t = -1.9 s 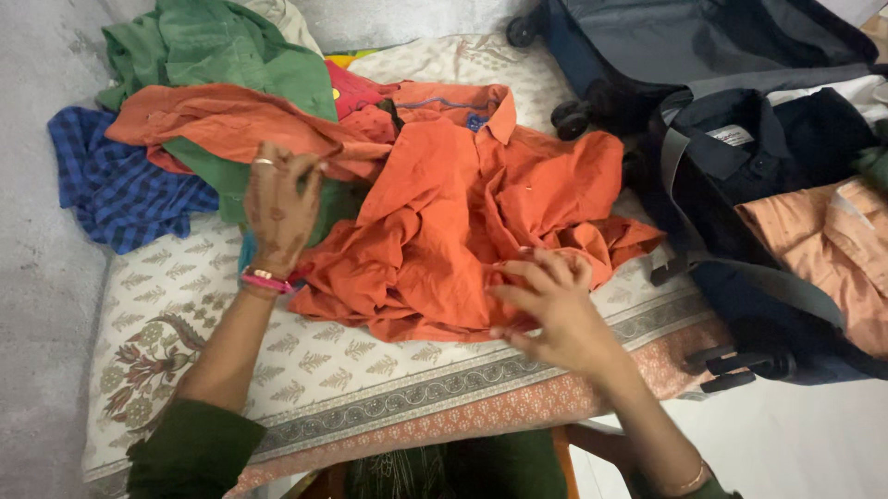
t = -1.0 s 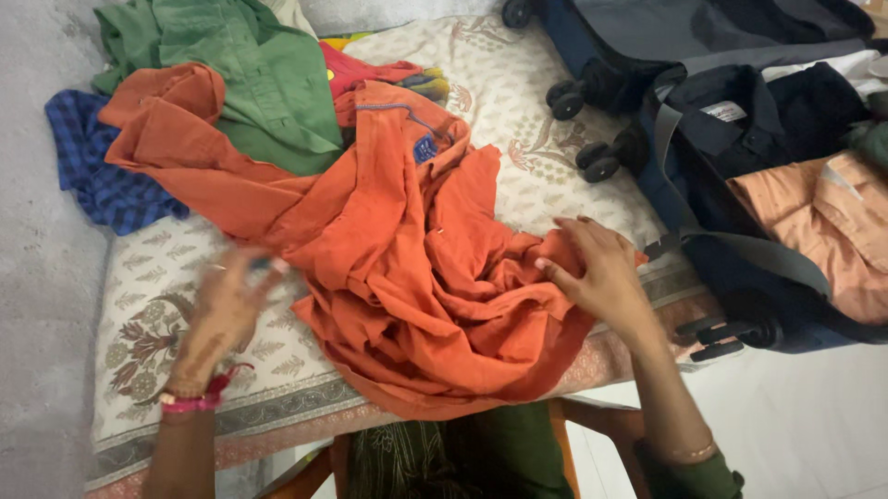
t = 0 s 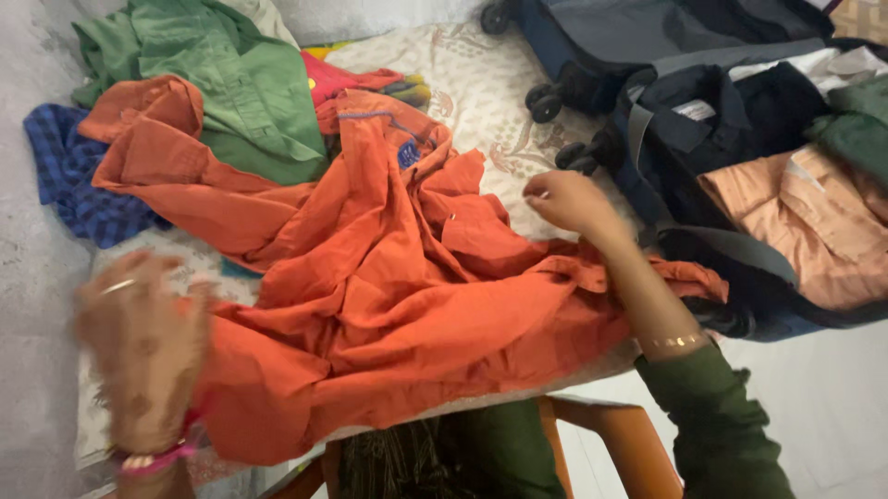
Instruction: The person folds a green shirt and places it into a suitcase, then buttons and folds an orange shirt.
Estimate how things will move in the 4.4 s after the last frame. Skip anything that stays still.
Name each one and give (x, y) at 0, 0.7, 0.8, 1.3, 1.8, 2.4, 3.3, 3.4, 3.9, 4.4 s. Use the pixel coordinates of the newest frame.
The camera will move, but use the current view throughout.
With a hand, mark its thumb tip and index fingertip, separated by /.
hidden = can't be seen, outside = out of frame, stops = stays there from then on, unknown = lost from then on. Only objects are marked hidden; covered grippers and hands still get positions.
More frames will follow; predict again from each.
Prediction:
orange button-up shirt: (409, 284) (419, 283) (417, 273) (413, 242) (429, 266) (433, 267) (423, 264) (423, 265) (426, 263) (429, 259)
left hand: (202, 286)/(180, 276) (391, 162)/(393, 162) (365, 143)/(372, 137) (230, 125)/(199, 103) (414, 121)/(410, 81) (338, 158)/(322, 137) (385, 148)/(407, 126) (387, 153)/(410, 129) (415, 175)/(428, 150) (416, 172)/(424, 151)
right hand: (529, 199)/(528, 191) (455, 204)/(439, 181) (463, 182)/(455, 156) (571, 94)/(571, 86) (540, 105)/(542, 74) (463, 160)/(477, 149) (467, 157)/(448, 136) (460, 156)/(445, 138) (456, 149)/(444, 139) (452, 165)/(447, 157)

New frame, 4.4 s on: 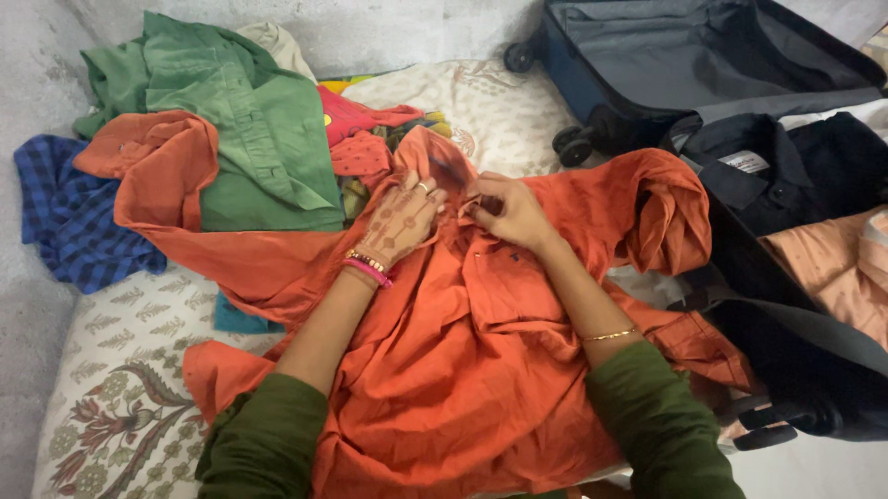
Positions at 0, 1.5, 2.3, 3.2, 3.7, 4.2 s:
left hand: (434, 214)/(443, 192) (452, 206)/(441, 203) (438, 210)/(436, 198) (441, 202)/(438, 202) (431, 183)/(429, 178) (426, 244)/(409, 240)
right hand: (475, 211)/(469, 203) (452, 214)/(455, 195) (457, 217)/(458, 205) (456, 209)/(461, 162) (461, 199)/(466, 170) (460, 254)/(473, 232)

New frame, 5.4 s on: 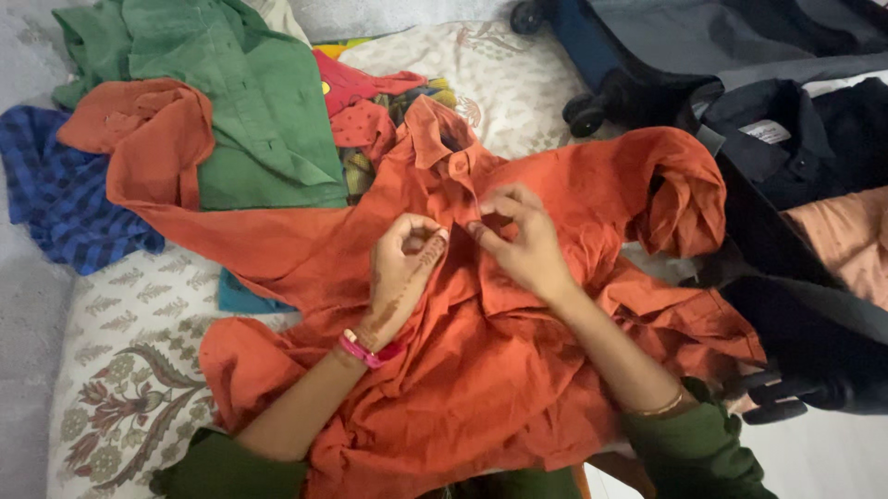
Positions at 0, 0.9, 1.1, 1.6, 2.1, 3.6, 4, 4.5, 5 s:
orange button-up shirt: (455, 291) (449, 294) (450, 294) (451, 295) (446, 298) (459, 323) (471, 317) (457, 334) (460, 329)
left hand: (445, 235)/(438, 234) (442, 241)/(441, 241) (442, 239)/(443, 238) (447, 243)/(445, 231) (434, 238)/(442, 241) (416, 323)/(409, 312) (419, 284)/(418, 284) (402, 345)/(394, 344) (448, 370)/(442, 371)
right hand: (475, 225)/(480, 217) (467, 236)/(459, 234) (462, 244)/(461, 236) (460, 247)/(460, 234) (456, 247)/(446, 233) (550, 318)/(561, 283) (549, 339)/(574, 311) (606, 373)/(596, 358) (483, 368)/(496, 347)

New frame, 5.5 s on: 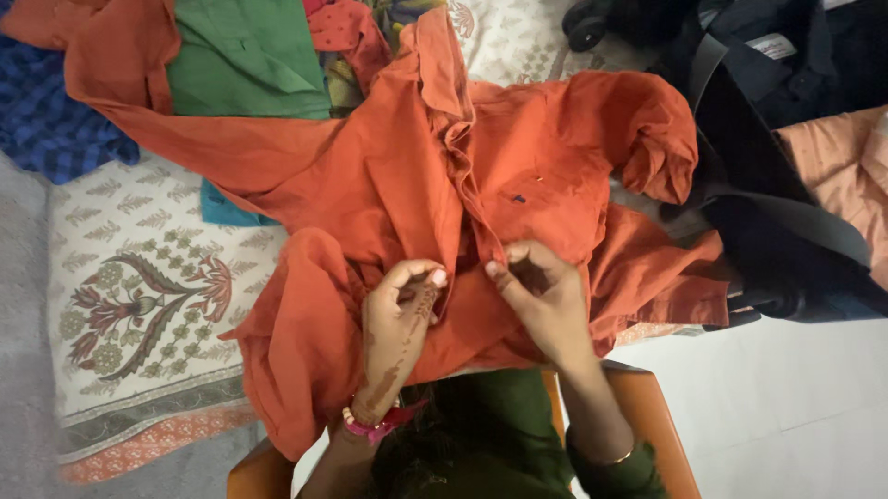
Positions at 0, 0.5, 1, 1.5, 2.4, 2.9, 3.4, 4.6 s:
orange button-up shirt: (458, 229) (456, 231) (454, 233) (453, 237) (442, 238) (451, 235) (460, 222) (429, 176)
left hand: (441, 275)/(444, 273) (456, 278)/(451, 276) (455, 280)/(453, 276) (457, 280)/(457, 270) (445, 274)/(419, 250) (394, 238)/(379, 181) (384, 76)/(372, 70) (288, 254)/(266, 213)
right hand: (492, 271)/(494, 268) (475, 292)/(482, 279) (468, 290)/(481, 284) (478, 290)/(478, 279) (460, 279)/(466, 271) (574, 188)/(563, 174) (525, 82)/(532, 77) (479, 327)/(448, 281)

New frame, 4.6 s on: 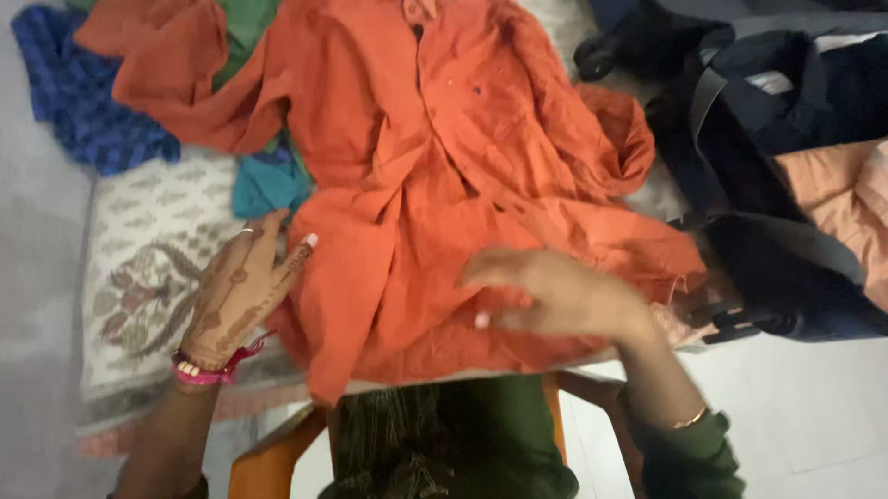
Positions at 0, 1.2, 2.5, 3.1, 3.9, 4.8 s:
orange button-up shirt: (444, 187) (460, 206) (450, 190) (436, 183) stops
left hand: (306, 254)/(289, 214) (322, 255)/(275, 167) (433, 165)/(436, 165) (428, 157)/(428, 155) (431, 160)/(432, 158) (421, 157)/(409, 143)
right hand: (483, 330)/(456, 286) (409, 420)/(390, 404) (452, 136)/(452, 139) (447, 161)/(444, 150) (454, 158)/(444, 153) (434, 169)/(435, 158)

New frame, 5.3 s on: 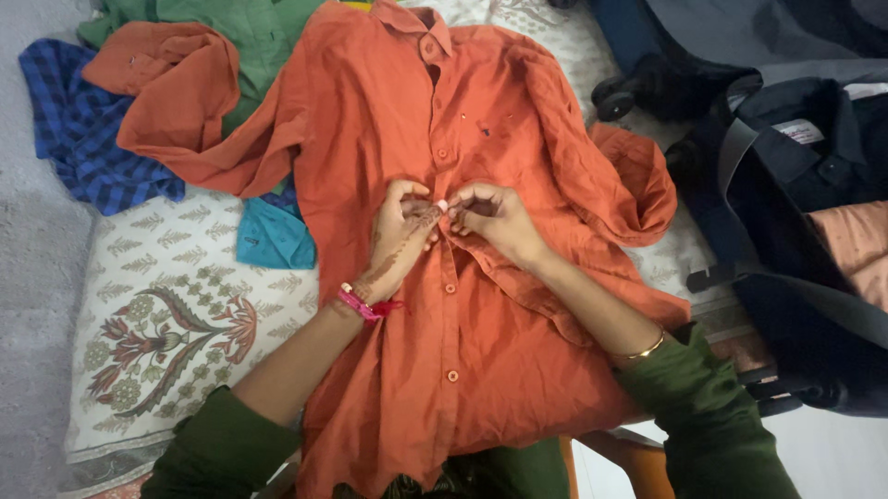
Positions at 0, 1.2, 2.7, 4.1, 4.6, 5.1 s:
left hand: (442, 208)/(426, 194) (439, 207)/(417, 189) (460, 310)/(450, 297) (463, 305)/(463, 302) (453, 300)/(439, 286) (456, 367)/(447, 342)
right hand: (458, 217)/(451, 207) (449, 229)/(452, 208) (512, 291)/(511, 277) (473, 318)/(477, 308) (471, 316)/(469, 301) (519, 372)/(524, 354)

